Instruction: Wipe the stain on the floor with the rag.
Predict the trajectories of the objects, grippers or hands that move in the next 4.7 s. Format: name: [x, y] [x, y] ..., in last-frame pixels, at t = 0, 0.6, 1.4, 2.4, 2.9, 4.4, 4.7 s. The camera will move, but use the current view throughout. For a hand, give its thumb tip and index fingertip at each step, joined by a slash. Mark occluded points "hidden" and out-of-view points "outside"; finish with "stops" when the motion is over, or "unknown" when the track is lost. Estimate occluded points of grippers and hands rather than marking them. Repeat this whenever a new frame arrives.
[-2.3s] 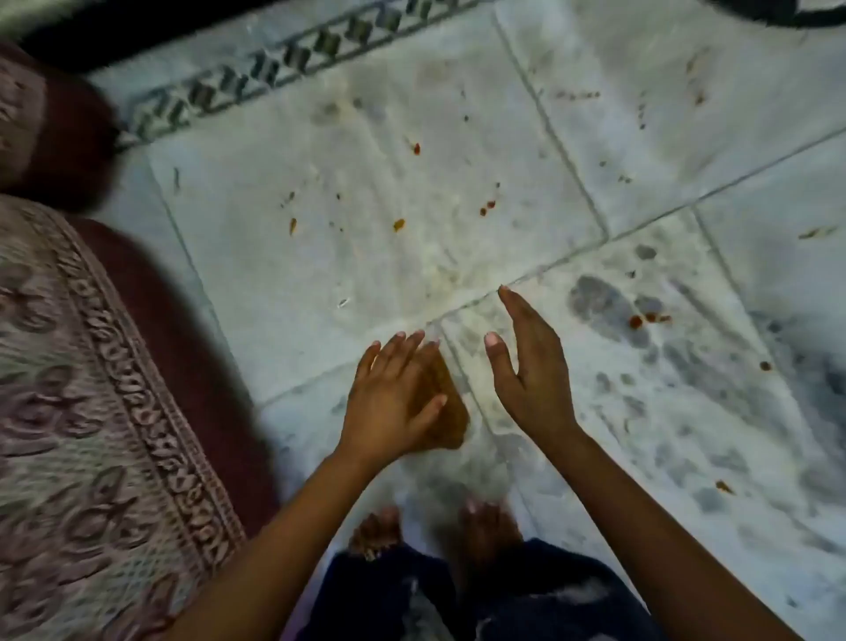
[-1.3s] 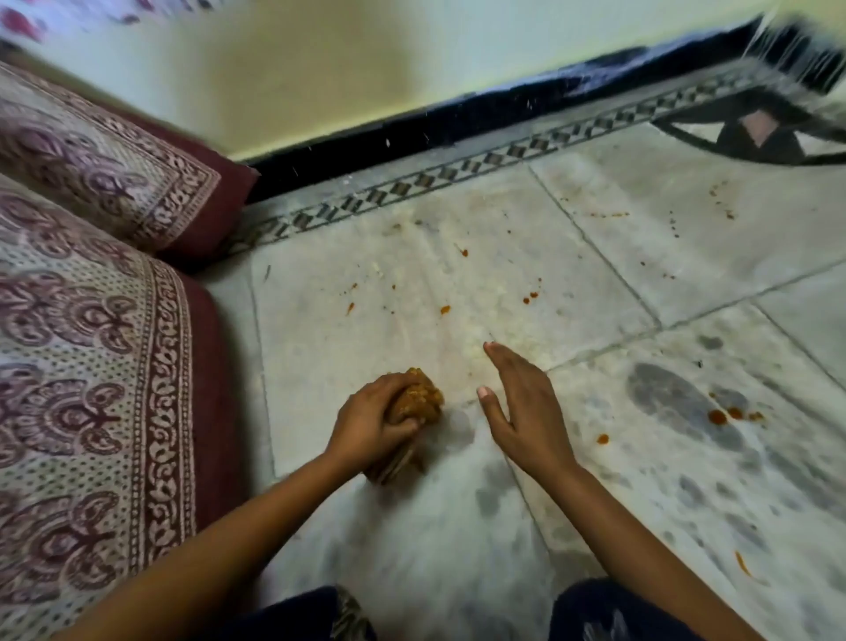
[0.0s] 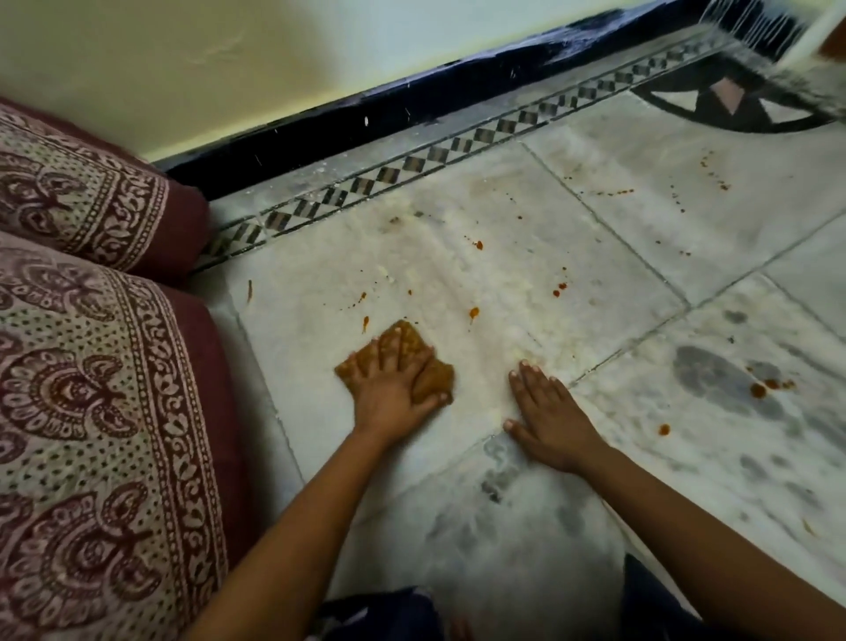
brown rag: [397, 366] [412, 401] [334, 365] [376, 319] [391, 323] [433, 202] [442, 240]
left hand: [446, 396]/[430, 347] [447, 441]/[445, 390] [363, 380]/[350, 336] [396, 346]/[395, 308] [414, 355]/[419, 313] [467, 217]/[441, 184] [458, 263]/[458, 234]
right hand: [508, 421]/[516, 364] [503, 389]/[523, 345] [491, 365]/[519, 330] [493, 353]/[519, 321] [494, 354]/[518, 321] [554, 312]/[586, 293] [554, 313]/[587, 294]

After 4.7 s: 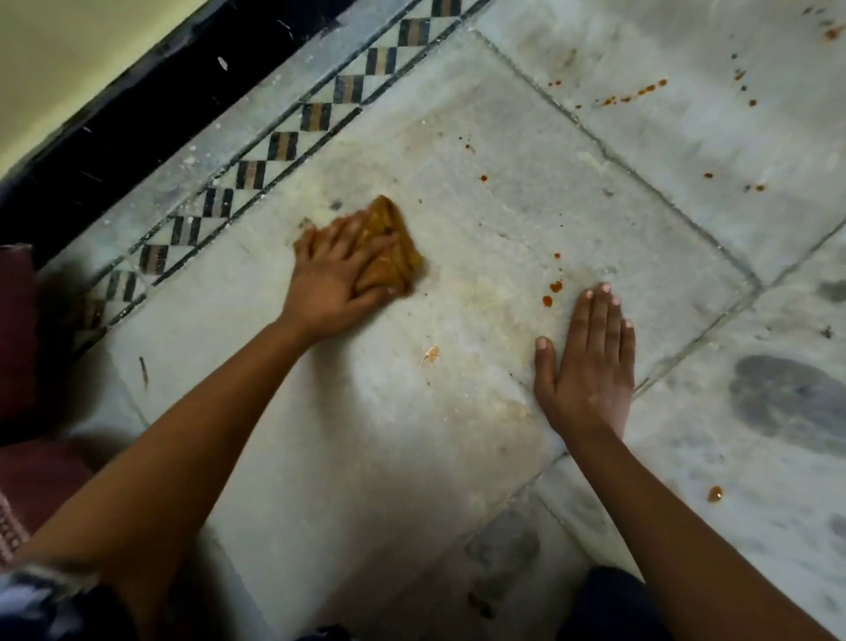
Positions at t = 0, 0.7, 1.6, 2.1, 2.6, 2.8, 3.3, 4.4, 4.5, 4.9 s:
brown rag: [370, 251] [388, 157] [473, 188] [512, 208] [455, 233] [449, 253] [404, 296] [488, 256] [530, 319] [514, 223]
left hand: [398, 285]/[394, 230] [433, 174]/[391, 105] [489, 222]/[495, 162] [530, 247]/[536, 196] [485, 266]/[474, 210] [492, 277]/[473, 228] [456, 311]/[428, 258] [538, 277]/[516, 213] [567, 356]/[561, 269] [574, 257]/[558, 203]
right hand: [547, 335]/[595, 292] [547, 334]/[593, 290] [546, 336]/[595, 296] [548, 336]/[603, 297] [547, 337]/[605, 298] [545, 364]/[598, 313] [548, 376]/[612, 329] [600, 387]/[649, 327] [601, 387]/[649, 327] [606, 380]/[657, 328]

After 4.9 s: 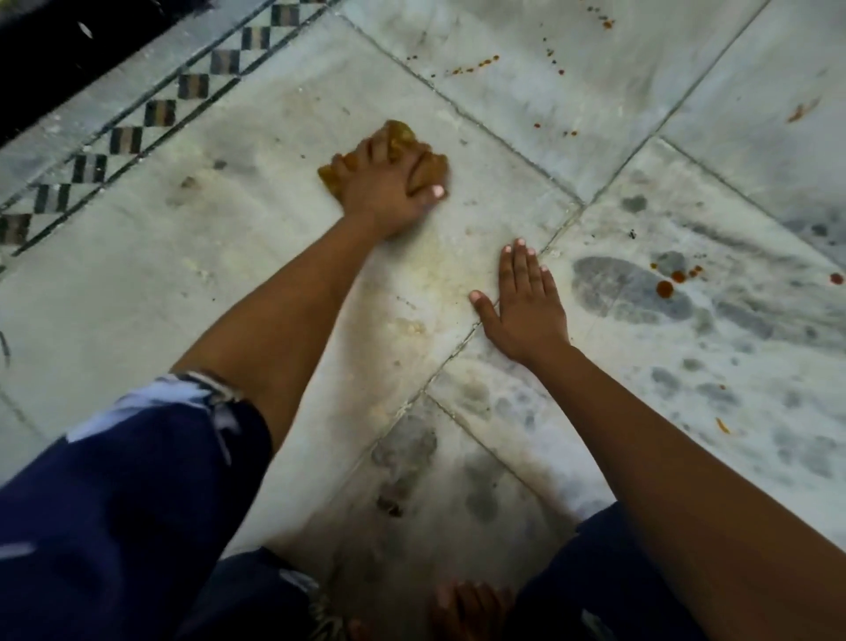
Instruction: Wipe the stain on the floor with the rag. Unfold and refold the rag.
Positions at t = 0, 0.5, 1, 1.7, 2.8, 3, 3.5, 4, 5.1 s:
brown rag: [387, 168] [345, 172] [364, 204] [345, 182] [356, 330] [337, 274] outside outside outside
left hand: [440, 192]/[423, 151] [388, 174]/[359, 140] [391, 214]/[360, 174] [381, 180]/[344, 154] [370, 321]/[365, 275] [350, 234]/[324, 201] outside outside outside
right hand: [478, 290]/[512, 243] [487, 293]/[521, 246] [488, 295]/[522, 247] [486, 295]/[528, 248] [470, 291]/[504, 250] [449, 236]/[464, 200] outside outside outside

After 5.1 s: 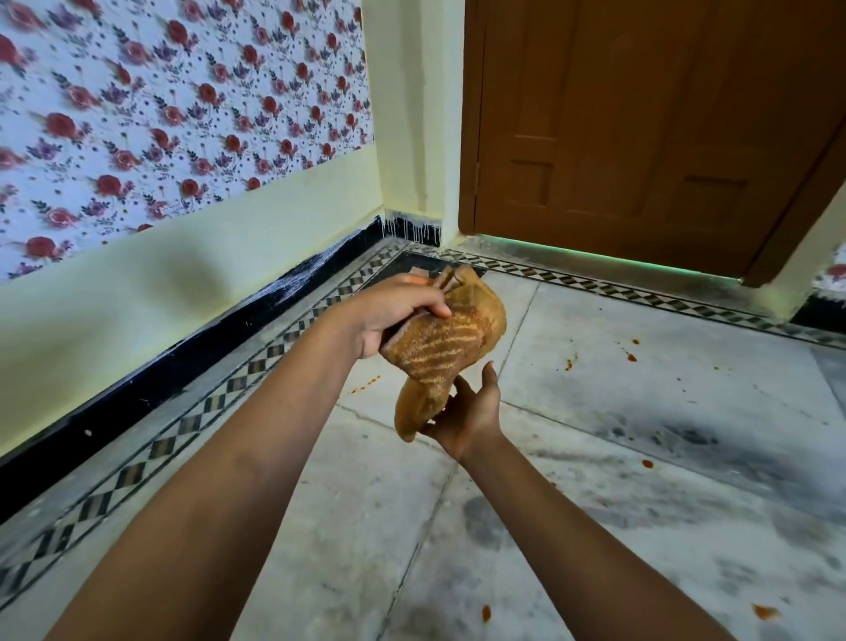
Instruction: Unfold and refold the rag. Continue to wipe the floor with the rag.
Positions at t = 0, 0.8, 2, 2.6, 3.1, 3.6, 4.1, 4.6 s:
brown rag: [443, 344] [426, 373] [309, 366] [333, 372] [332, 361] [330, 360] [335, 362] [364, 363]
left hand: [449, 314]/[453, 308] [405, 332]/[413, 343] [313, 354]/[298, 334] [348, 352]/[329, 344] [358, 351]/[343, 336] [355, 354]/[342, 337] [352, 353]/[342, 342] [382, 362]/[383, 342]
right hand: [484, 360]/[436, 365] [470, 344]/[437, 347] [451, 411]/[467, 388] [452, 393]/[471, 375] stops

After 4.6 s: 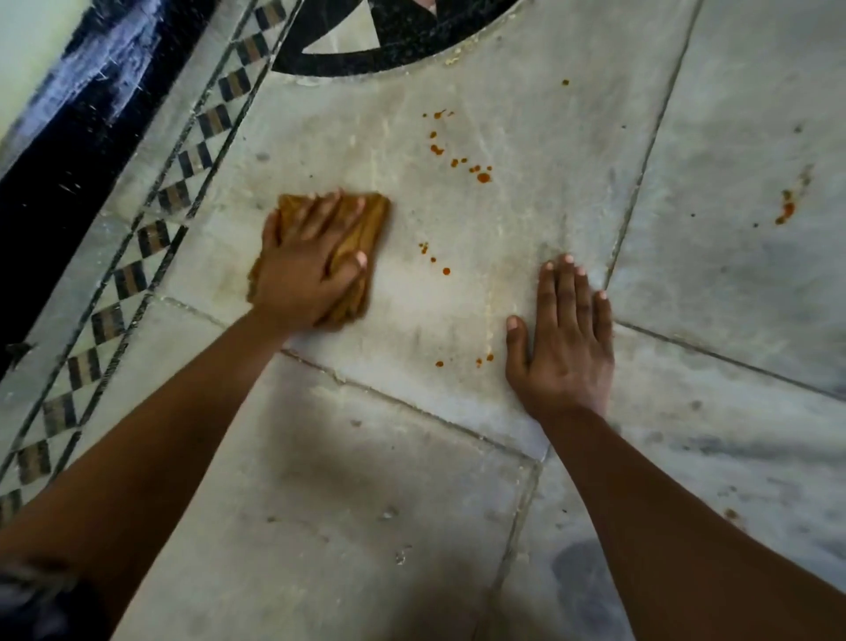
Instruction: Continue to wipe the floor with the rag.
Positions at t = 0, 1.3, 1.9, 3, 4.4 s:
brown rag: [324, 258] [462, 194] [515, 128] [537, 169] [364, 251]
left hand: [359, 251]/[355, 197] [512, 187]/[514, 143] [574, 118]/[576, 72] [591, 179]/[605, 134] [404, 230]/[401, 187]
right hand: [517, 313]/[557, 263] [531, 307]/[568, 254] [585, 266]/[628, 208] [585, 267]/[635, 207] [566, 313]/[615, 260]

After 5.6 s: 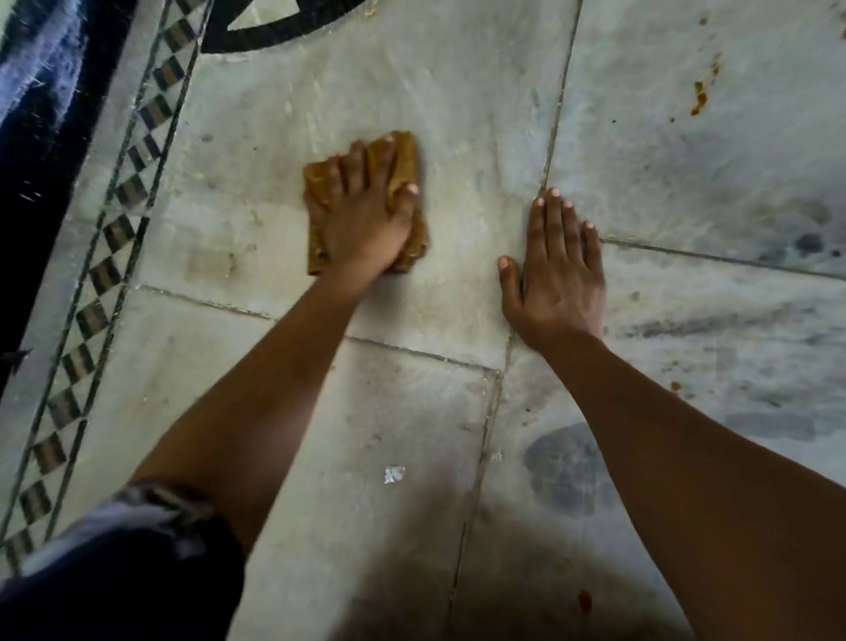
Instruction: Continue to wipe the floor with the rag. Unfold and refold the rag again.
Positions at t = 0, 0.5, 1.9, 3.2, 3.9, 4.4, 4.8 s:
brown rag: [366, 205] [284, 194] [461, 361] hidden outside outside hidden
left hand: [408, 187]/[383, 140] [319, 176]/[288, 141] [479, 319]/[495, 271] unknown
right hand: [508, 254]/[545, 196] [508, 254]/[546, 199] [705, 455]/[714, 261] unknown

